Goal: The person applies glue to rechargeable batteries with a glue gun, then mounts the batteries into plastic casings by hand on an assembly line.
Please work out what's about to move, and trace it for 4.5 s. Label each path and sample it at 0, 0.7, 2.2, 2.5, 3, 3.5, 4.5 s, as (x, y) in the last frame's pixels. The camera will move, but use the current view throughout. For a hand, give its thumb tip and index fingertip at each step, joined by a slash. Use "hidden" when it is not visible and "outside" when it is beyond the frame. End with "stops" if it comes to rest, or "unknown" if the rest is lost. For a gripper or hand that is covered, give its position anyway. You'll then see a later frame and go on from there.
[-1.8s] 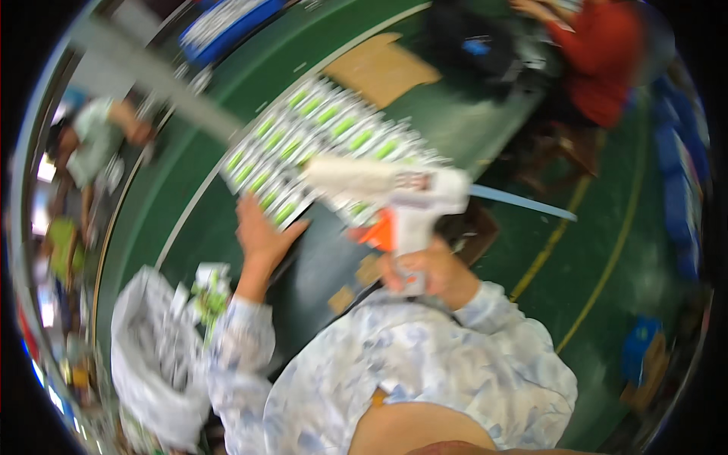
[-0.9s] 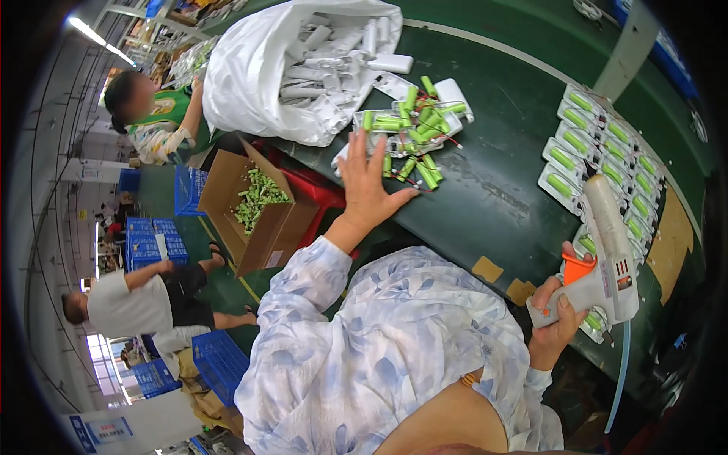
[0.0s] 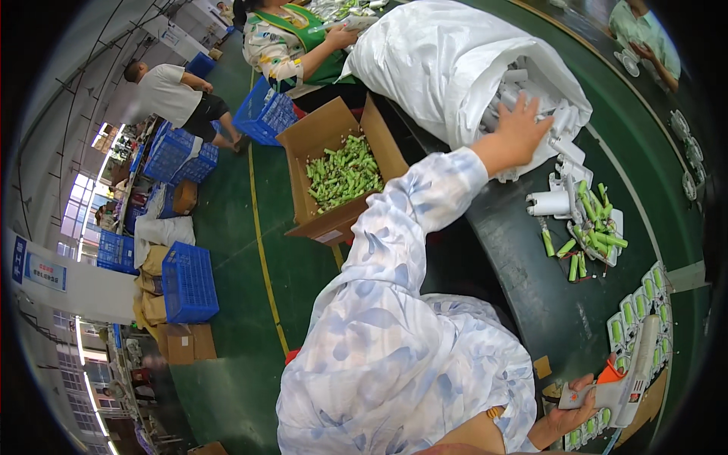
white hot glue gun with orange trigger: (629, 381) (626, 385) (607, 413) (597, 429) (614, 407) (612, 408) (619, 390)
handful of white plastic casings: hidden (529, 120) (614, 259) (594, 294) (593, 274) (600, 287) hidden
left hand: (529, 151)/(553, 123) (520, 145)/(534, 124) (584, 305)/(590, 308) (566, 322)/(572, 318) (574, 299)/(575, 300) (560, 313)/(582, 313) (553, 310)/(569, 304)
right hand: (591, 389)/(604, 372) (591, 392)/(605, 373) (571, 415)/(594, 401) (567, 427)/(584, 411) (582, 406)/(590, 394) (580, 408)/(599, 389) (582, 394)/(604, 369)

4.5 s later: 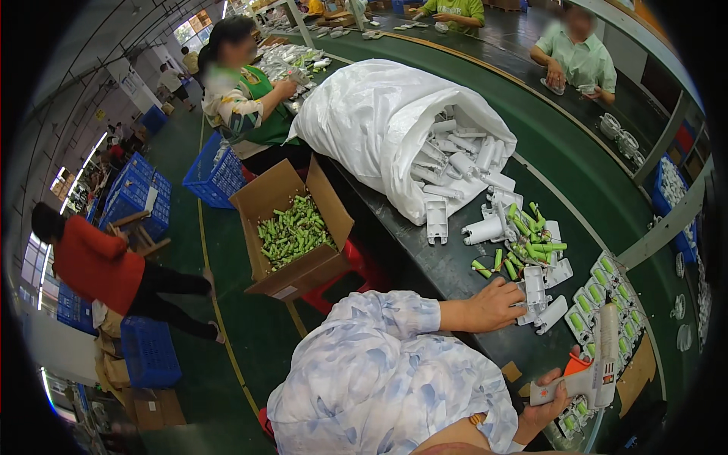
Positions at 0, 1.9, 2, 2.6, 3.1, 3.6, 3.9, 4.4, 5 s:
white hot glue gun with orange trigger: (598, 366) (593, 404) (593, 404) (595, 404) (594, 406) (591, 407) (589, 412) (590, 414) (594, 406)
white plastic casing: hidden (523, 358) (524, 360) (543, 361) (557, 361) stops
white plastic casing: hidden (521, 334) (522, 337) (556, 340) (568, 342) stops
white plastic casing: (551, 314) (551, 314) (551, 314) (551, 314) (551, 314) (557, 306) (546, 323) (539, 379) (543, 377)
left hand: (509, 321)/(523, 312) (491, 346)/(500, 347) (491, 348)/(501, 350) (512, 364)/(529, 355) (534, 362)/(550, 352) (540, 308)/(552, 312) (543, 307)/(546, 307) (515, 381)/(521, 381) (534, 352)/(546, 351)
right hand: (561, 383)/(576, 356) (558, 410)/(582, 389) (558, 411)/(582, 390) (559, 413)/(582, 391) (558, 415)/(581, 394) (555, 416)/(574, 396) (554, 422)/(571, 403) (554, 424)/(577, 403) (559, 421)/(578, 399)

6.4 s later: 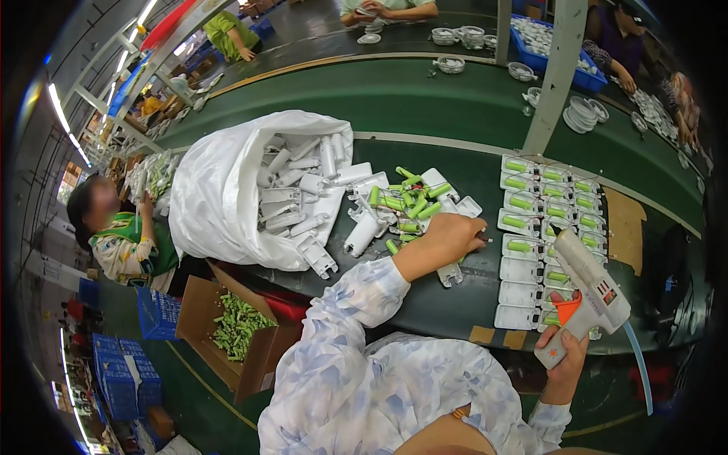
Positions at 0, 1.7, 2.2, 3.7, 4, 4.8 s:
white hot glue gun with orange trigger: (589, 290) (590, 269) (578, 266) (584, 291) (579, 289) (556, 315)
translucent glue stick: hidden hidden hidden (641, 364) (653, 346) (644, 362)
left hand: (479, 245)/(480, 229) (564, 450)/(565, 447) outside (457, 225)/(459, 223) (483, 205)/(484, 204) (483, 214)/(481, 212)
right hand: (567, 334)/(572, 293) (568, 311)/(570, 280) (559, 313)/(562, 285) (556, 325)/(562, 296) (557, 330)/(558, 309) (537, 350)/(537, 335)

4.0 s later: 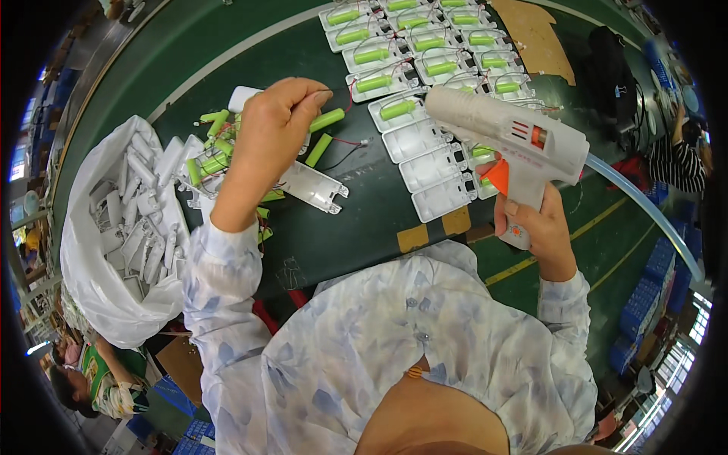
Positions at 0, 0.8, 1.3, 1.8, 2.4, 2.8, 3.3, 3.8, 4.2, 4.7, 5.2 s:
white hot glue gun with orange trigger: (518, 140) (498, 180) (511, 181) (512, 183) (509, 180) (517, 202) (512, 209) (517, 217) (519, 212) (517, 212) (524, 208)
green battery with wires: (326, 119) hidden hidden (417, 137) stops
green battery with wires: (318, 149) (318, 149) (318, 149) (318, 149) (337, 153) (350, 156) (368, 161) (428, 168) stops
translucent glue stick: (651, 210) (642, 229) (637, 230) (634, 235) (633, 238) (637, 254) (631, 265) (630, 273) (629, 279) (627, 276) (626, 267)
left hand: (319, 95)/(323, 92) (333, 100)/(329, 98) (413, 125)/(414, 123) (410, 130)/(417, 120) (329, 148)/(333, 142) (327, 148)/(328, 148) (383, 157)/(387, 149) (434, 159)/(440, 158) (406, 153)/(424, 146) (280, 180)/(278, 171) (277, 190)/(271, 175)
right hand: (509, 205)/(498, 173) (495, 236)/(485, 211) (503, 240)/(489, 211) (504, 242)/(490, 213) (499, 237)/(488, 214) (509, 258)/(496, 230) (504, 264)/(495, 236) (508, 271)/(500, 231) (506, 265)/(494, 238) (504, 265)/(496, 239) (515, 263)/(504, 224)

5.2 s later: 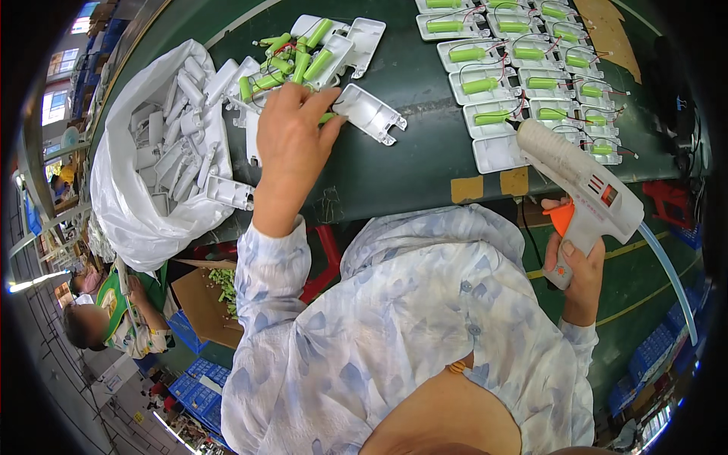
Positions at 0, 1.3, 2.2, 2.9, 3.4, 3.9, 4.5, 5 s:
white hot glue gun with orange trigger: (586, 188) (576, 201) (564, 224) (572, 229) (578, 224) (584, 220) (574, 184) (565, 166)
white plastic casing: (371, 114) (371, 114) (371, 114) (371, 114) (371, 114) (371, 114) (387, 114) (398, 130)
white plastic casing: (363, 45) (363, 45) (363, 45) (363, 45) (363, 45) (363, 45) (363, 45) (362, 29)
green battery with wires: (325, 117) hidden (474, 139) (508, 151) (501, 154) stops
translucent glue stick: (673, 279) (660, 282) (658, 323) (654, 321) (656, 320) (662, 315) (662, 276) (661, 249)
left hand: (334, 115)/(331, 98) (432, 151)/(429, 151) (464, 138)/(473, 129) (503, 147)/(514, 142) (441, 122)/(451, 117) (370, 143)/(369, 130) (382, 135)/(380, 127) (387, 71)/(377, 65)
right hand: (569, 244)/(563, 202) (560, 258)/(557, 219) (549, 276)/(548, 243) (552, 280)/(549, 244) (555, 271)/(552, 246) (564, 276)/(560, 234) (557, 250)/(548, 199) (551, 231)/(539, 180)

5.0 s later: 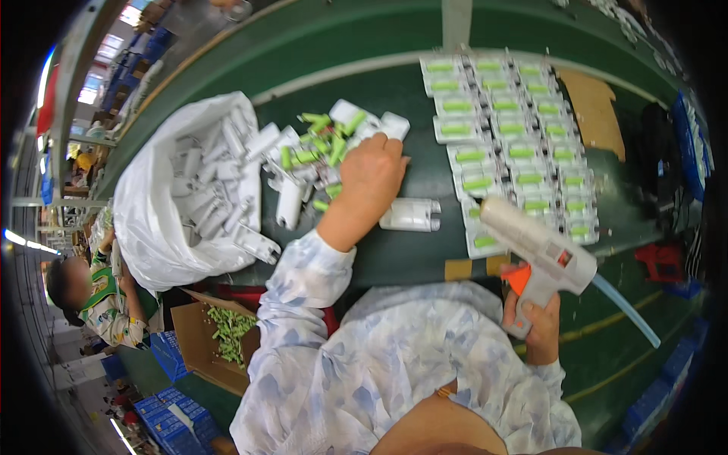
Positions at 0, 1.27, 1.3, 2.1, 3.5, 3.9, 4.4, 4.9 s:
white hot glue gun with orange trigger: (543, 250) (543, 257) (542, 256) (540, 244) (535, 231) (515, 217) (524, 214) (506, 218)
white plastic casing: (392, 129) (416, 176) (418, 180) (438, 209) (426, 213) stops
white plastic casing: (364, 157) (364, 157) (364, 157) (364, 157) (423, 175) (414, 186) stops
green battery with wires: hidden hidden hidden (312, 160) (312, 160) (314, 154) (317, 147) (357, 204)
translucent glue stick: (628, 308) (626, 315) (626, 315) (624, 303) (629, 288) (625, 270) (636, 267) (639, 252)
left hand: (406, 166)/(399, 160) (391, 171)/(396, 170) (393, 175)/(400, 173) (424, 232)/(423, 221) (407, 179)/(417, 164) (376, 173)/(362, 168) (312, 155)/(317, 143) (367, 216)/(372, 203)
right hand: (526, 304)/(521, 263) (525, 309)/(520, 267) (525, 309)/(520, 266) (524, 299)/(516, 258) (523, 288)/(514, 245) (505, 274)/(494, 239) (515, 268)/(503, 233) (499, 271)/(491, 251)

